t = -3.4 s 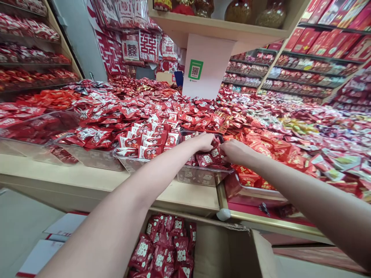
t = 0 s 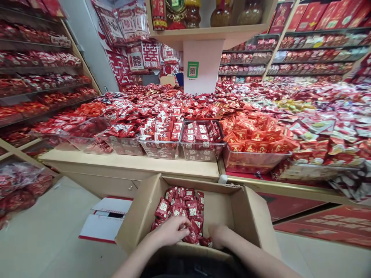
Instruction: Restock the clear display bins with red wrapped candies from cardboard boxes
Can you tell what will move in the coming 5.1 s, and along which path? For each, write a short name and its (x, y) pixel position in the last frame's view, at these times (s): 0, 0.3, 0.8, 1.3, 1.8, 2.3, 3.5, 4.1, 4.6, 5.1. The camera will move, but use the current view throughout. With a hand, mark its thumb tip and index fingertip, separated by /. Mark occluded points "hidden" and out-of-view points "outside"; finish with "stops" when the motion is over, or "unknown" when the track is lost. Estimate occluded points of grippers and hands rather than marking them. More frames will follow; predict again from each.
red wrapped candy: (206, 242) (200, 236) (204, 200) (207, 200) (209, 195) (212, 189) (221, 123) (217, 128) (213, 130) (212, 130)
left hand: (188, 230)/(191, 226) (186, 229)/(189, 225) (204, 207)/(201, 188) (207, 189)/(204, 192) (213, 195)/(214, 190) (214, 192)/(210, 188) (205, 137)/(207, 133) (207, 138)/(205, 143) (205, 139)/(206, 141) (205, 139)/(208, 141)
right hand: (210, 245)/(207, 234) (204, 247)/(202, 241) (208, 194)/(211, 199) (208, 200)/(209, 191) (212, 197)/(217, 196) (218, 189)/(218, 191) (223, 130)/(223, 125) (221, 131)/(220, 130) (220, 136)/(215, 134) (219, 140)/(217, 137)

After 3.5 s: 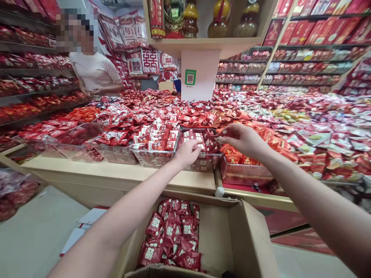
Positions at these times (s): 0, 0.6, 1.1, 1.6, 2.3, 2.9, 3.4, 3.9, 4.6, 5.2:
red wrapped candy: (219, 137) (214, 140) (210, 142) (208, 142) hidden hidden hidden hidden hidden hidden
left hand: (202, 149)/(204, 145) (204, 149)/(202, 154) (202, 150)/(203, 152) (202, 150)/(205, 152) (188, 170)/(194, 167) (175, 256)/(177, 228) (176, 255)/(177, 236) (201, 149)/(200, 148) (197, 152)/(199, 151) (207, 152)/(208, 153)
right hand: (220, 143)/(220, 138) (219, 143)/(218, 141) (218, 147)/(212, 145) (216, 152)/(214, 149) (232, 168)/(230, 166) (202, 244)/(199, 220) (189, 262)/(190, 248) (213, 147)/(211, 145) (214, 148)/(215, 149) (216, 148)/(217, 147)

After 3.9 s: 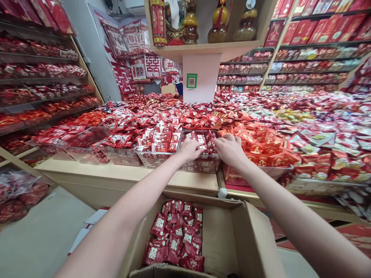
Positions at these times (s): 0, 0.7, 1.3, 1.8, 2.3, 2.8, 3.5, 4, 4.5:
red wrapped candy: hidden hidden (213, 145) (214, 142) (214, 138) (208, 135) (219, 134) (213, 141) (215, 144)
left hand: (203, 150)/(202, 149) (199, 153)/(201, 152) (210, 153)/(210, 154) (215, 150)/(214, 151) (213, 142)/(210, 146) (207, 129)/(209, 133) (213, 147)/(212, 143) (208, 152)/(206, 155) (211, 152)/(210, 153)
right hand: (215, 148)/(213, 146) (216, 149)/(217, 150) (218, 148)/(219, 148) (218, 147)/(216, 147) (215, 143)/(213, 136) (214, 136)/(214, 137) (221, 133)/(221, 134) (218, 148)/(217, 146) (219, 149)/(218, 145)

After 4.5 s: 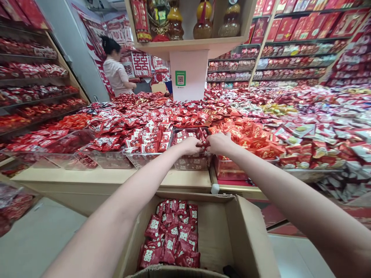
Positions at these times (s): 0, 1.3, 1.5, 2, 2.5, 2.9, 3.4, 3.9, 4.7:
red wrapped candy: hidden hidden (213, 257) (202, 206) (197, 226) (197, 130) (191, 126) (184, 130) hidden
left hand: (202, 150)/(201, 151) (188, 252)/(194, 241) (187, 242)/(190, 228) (197, 197)/(198, 196) (198, 225)/(196, 198) (181, 139)/(185, 135) (186, 137)/(186, 128) (181, 135)/(183, 129) (184, 133)/(187, 125)
right hand: (209, 147)/(209, 143) outside (216, 252)/(214, 251) (207, 203)/(206, 197) (196, 215)/(191, 201) (201, 127)/(199, 127) (197, 123)/(194, 123) (187, 131)/(184, 130) unknown

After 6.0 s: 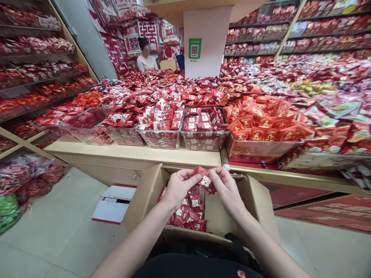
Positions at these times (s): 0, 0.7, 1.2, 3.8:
red wrapped candy: (205, 180) (200, 175) (199, 170) (211, 108)
left hand: (202, 176)/(200, 173) (200, 172)/(193, 158) (199, 172)/(198, 165) (210, 113)/(207, 108)
right hand: (211, 173)/(209, 173) (213, 181)/(213, 173) (207, 174)/(209, 172) (210, 107)/(211, 106)

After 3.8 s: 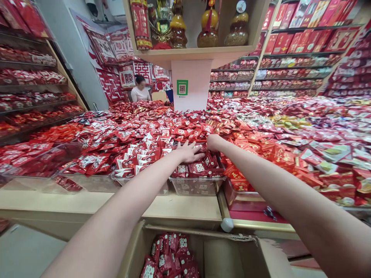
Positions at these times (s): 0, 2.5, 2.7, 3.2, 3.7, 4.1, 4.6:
red wrapped candy: hidden (218, 256) (213, 246) (221, 251) (204, 250) (197, 247) (191, 156)
left hand: (205, 154)/(201, 146) (213, 241)/(207, 208) (214, 252)/(215, 237) (212, 243)/(215, 232) (205, 246)/(205, 242) (197, 246)/(192, 239) (181, 241)/(178, 241)
right hand: (205, 146)/(205, 144) (219, 244)/(222, 241) (221, 237)/(223, 232) (237, 247)/(233, 243) (211, 270)/(211, 254) (207, 250)/(208, 233) (191, 166)/(193, 159)

